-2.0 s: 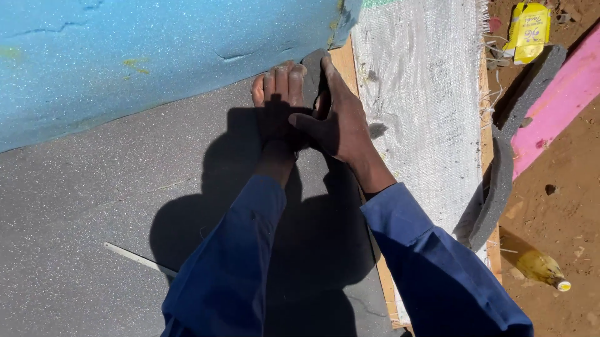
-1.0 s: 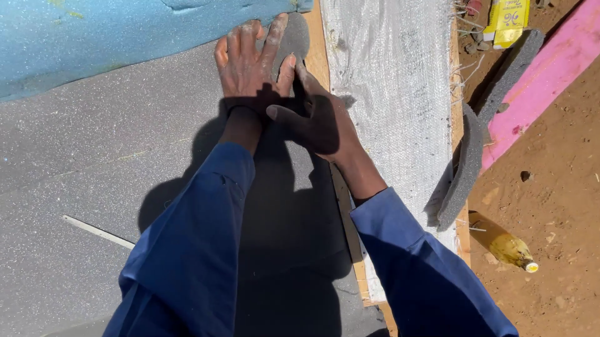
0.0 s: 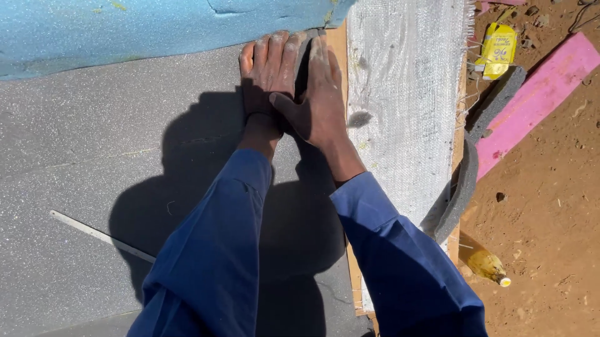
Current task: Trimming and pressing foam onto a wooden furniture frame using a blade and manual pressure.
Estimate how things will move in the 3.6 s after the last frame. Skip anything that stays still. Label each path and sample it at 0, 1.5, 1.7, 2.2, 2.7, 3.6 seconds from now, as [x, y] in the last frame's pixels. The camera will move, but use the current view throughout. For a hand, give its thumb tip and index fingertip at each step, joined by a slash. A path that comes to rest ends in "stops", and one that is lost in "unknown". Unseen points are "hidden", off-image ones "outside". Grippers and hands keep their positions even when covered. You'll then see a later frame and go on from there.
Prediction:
left hand: [297, 57]/[298, 33] [328, 93]/[300, 74] [322, 136]/[296, 104] [296, 212]/[264, 185] [301, 295]/[278, 269] [170, 304]/[106, 290]
right hand: [275, 95]/[317, 38] [279, 175]/[313, 142] [284, 170]/[324, 132] [296, 228]/[323, 198] [302, 277]/[331, 252] [234, 292]/[292, 275]

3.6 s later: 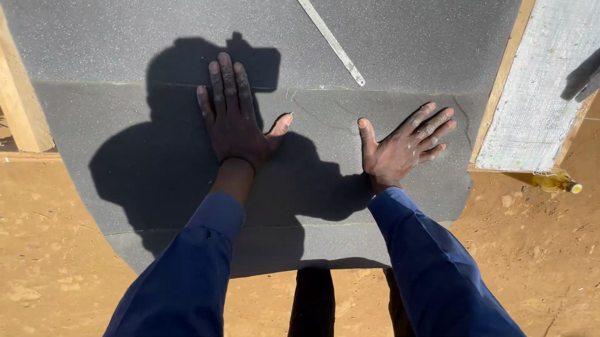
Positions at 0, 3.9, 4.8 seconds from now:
metal hacksaw blade: [328, 37] hidden outside
left hand: [294, 112]/[237, 67] [41, 39]/outside outside

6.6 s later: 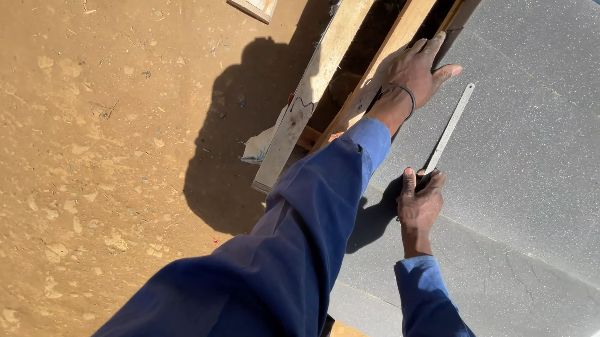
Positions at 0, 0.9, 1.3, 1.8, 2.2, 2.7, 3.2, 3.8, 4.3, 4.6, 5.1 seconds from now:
metal hacksaw blade: [449, 130] [468, 97] [502, 43] outside outside outside [487, 12] [443, 77] [401, 143] [414, 123] [374, 174]
long grey foam strip: hidden hidden hidden hidden hidden hidden [470, 3] [453, 33] [422, 74] [422, 84] [393, 120]
left hand: [461, 67]/[442, 32] [447, 68]/[432, 30] outside outside outside outside outside [467, 42]/[438, 17] [444, 30]/[425, 15] [443, 91]/[415, 56] [413, 87]/[401, 72]
right hand: [408, 170]/[423, 177] [428, 158]/[454, 138] [453, 125]/[487, 89] [464, 72]/[505, 19] [473, 14]/outside [465, 50]/[502, 1] [437, 96]/[473, 49] [400, 144]/[435, 104] [373, 190]/[398, 159] [380, 171]/[408, 139] [350, 220]/[372, 191]

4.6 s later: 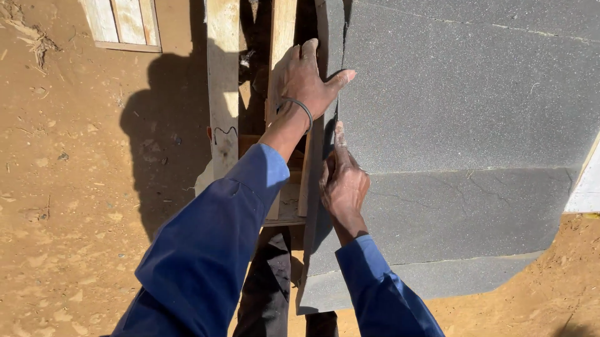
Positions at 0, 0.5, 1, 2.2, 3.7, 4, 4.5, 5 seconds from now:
metal hacksaw blade: [338, 108] [327, 171] [328, 169] [321, 234] [322, 259] [322, 277] [307, 263] [376, 282]
long grey foam strip: [330, 66] [321, 107] [319, 119] [291, 97] [266, 152] [267, 133] [249, 106] hidden
left hand: [350, 67]/[312, 40] [324, 70]/[307, 59] [306, 73]/[300, 69] [295, 168]/[290, 168] [277, 196]/[266, 181] [283, 191]/[271, 184] [272, 188]/[262, 187] [152, 175]/[134, 177]
right hand: [330, 163]/[340, 126] [325, 216]/[332, 183] [323, 208]/[331, 175] [311, 268]/[314, 269] [310, 274]/[311, 270] [310, 302]/[311, 296] [300, 296]/[303, 290] [358, 317]/[351, 315]

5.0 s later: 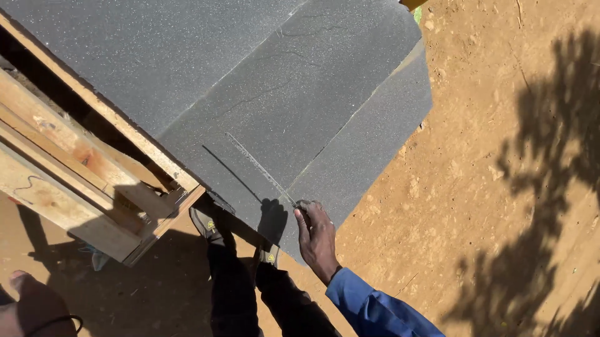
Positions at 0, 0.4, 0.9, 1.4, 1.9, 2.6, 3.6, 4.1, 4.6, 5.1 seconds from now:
metal hacksaw blade: [260, 168] [277, 7] outside outside outside outside hidden hidden hidden hidden
left hand: [11, 272]/[8, 290] [173, 104]/[103, 94] [186, 116]/[115, 87] [154, 116]/[120, 92] [119, 125]/[166, 56] [141, 78]/[172, 57] [151, 110]/[173, 34] [151, 118]/[177, 35] [157, 106]/[211, 104] [192, 155]/[218, 106]
right hand: [297, 212]/[298, 216] [270, 72]/[286, 65] [220, 84]/[248, 43] [209, 114]/[233, 65] [146, 152]/[185, 97] [166, 134]/[192, 95] [152, 115]/[208, 95] [187, 157]/[255, 165] [189, 167]/[249, 170] [195, 151]/[253, 164]

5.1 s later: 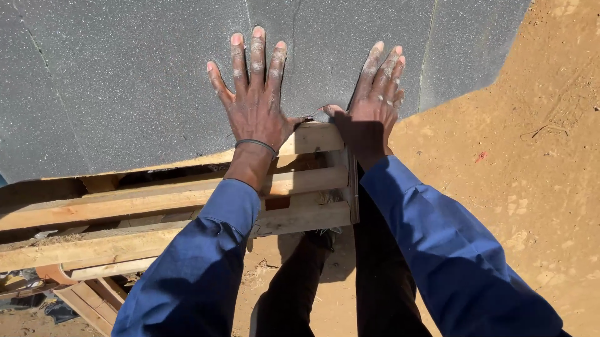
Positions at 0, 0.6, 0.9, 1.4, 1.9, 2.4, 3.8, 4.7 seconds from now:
left hand: [315, 114]/[281, 41] [303, 117]/[276, 38] [302, 119]/[277, 42] [299, 108]/[275, 39] [218, 136]/[153, 57] [187, 115]/[170, 54] [88, 117]/[76, 71] [151, 130]/[82, 72]
right hand: [313, 103]/[381, 52] [341, 116]/[374, 48] [349, 106]/[382, 52] [310, 124]/[335, 63] [229, 127]/[257, 53] [241, 120]/[249, 46] [124, 108]/[126, 60] [159, 135]/[132, 59]

